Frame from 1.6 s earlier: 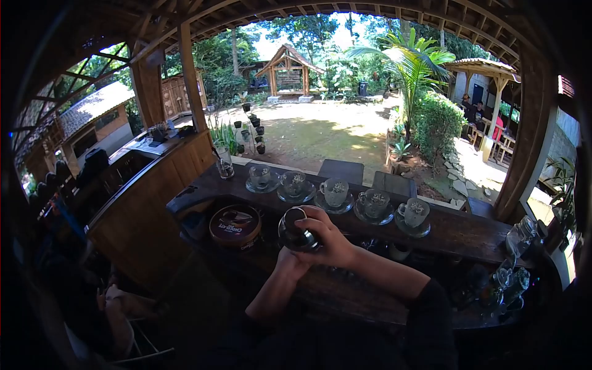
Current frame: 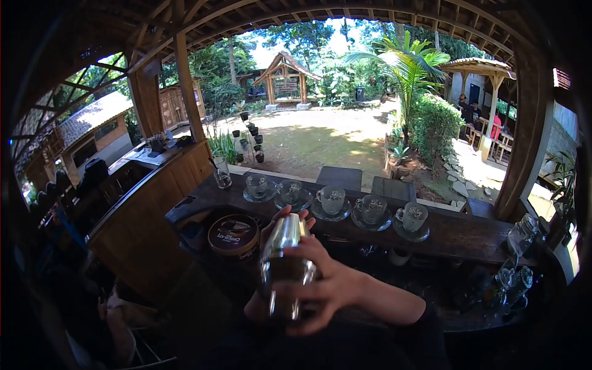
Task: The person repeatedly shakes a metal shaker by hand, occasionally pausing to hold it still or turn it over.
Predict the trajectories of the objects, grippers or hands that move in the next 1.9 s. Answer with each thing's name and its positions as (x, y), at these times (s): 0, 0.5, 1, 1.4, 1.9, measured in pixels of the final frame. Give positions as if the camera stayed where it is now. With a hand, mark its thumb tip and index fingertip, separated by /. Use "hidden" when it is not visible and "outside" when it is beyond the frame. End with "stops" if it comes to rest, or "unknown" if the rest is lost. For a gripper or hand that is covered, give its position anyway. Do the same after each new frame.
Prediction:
stainless steel cocktail shaker: (288, 266) (321, 228) (310, 242) (319, 236) (298, 269)
left hand: (272, 221)/(290, 208) (302, 228)/(319, 221) (297, 231)/(313, 219) (310, 224)/(327, 215) (282, 225)/(307, 217)
right hand: (293, 306)/(286, 315) (313, 271)/(324, 247) (309, 279)/(307, 266) (316, 269)/(317, 258) (292, 310)/(283, 317)

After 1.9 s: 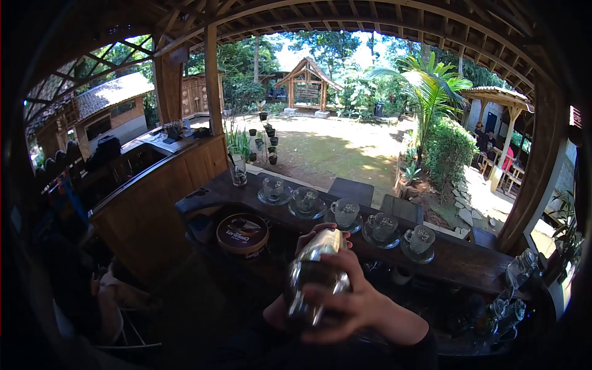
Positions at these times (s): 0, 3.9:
stainless steel cocktail shaker: (317, 277) (287, 287)
left hand: (303, 233)/(328, 228) (286, 240)/(302, 233)
right hand: (309, 316)/(305, 322) (295, 322)/(288, 333)

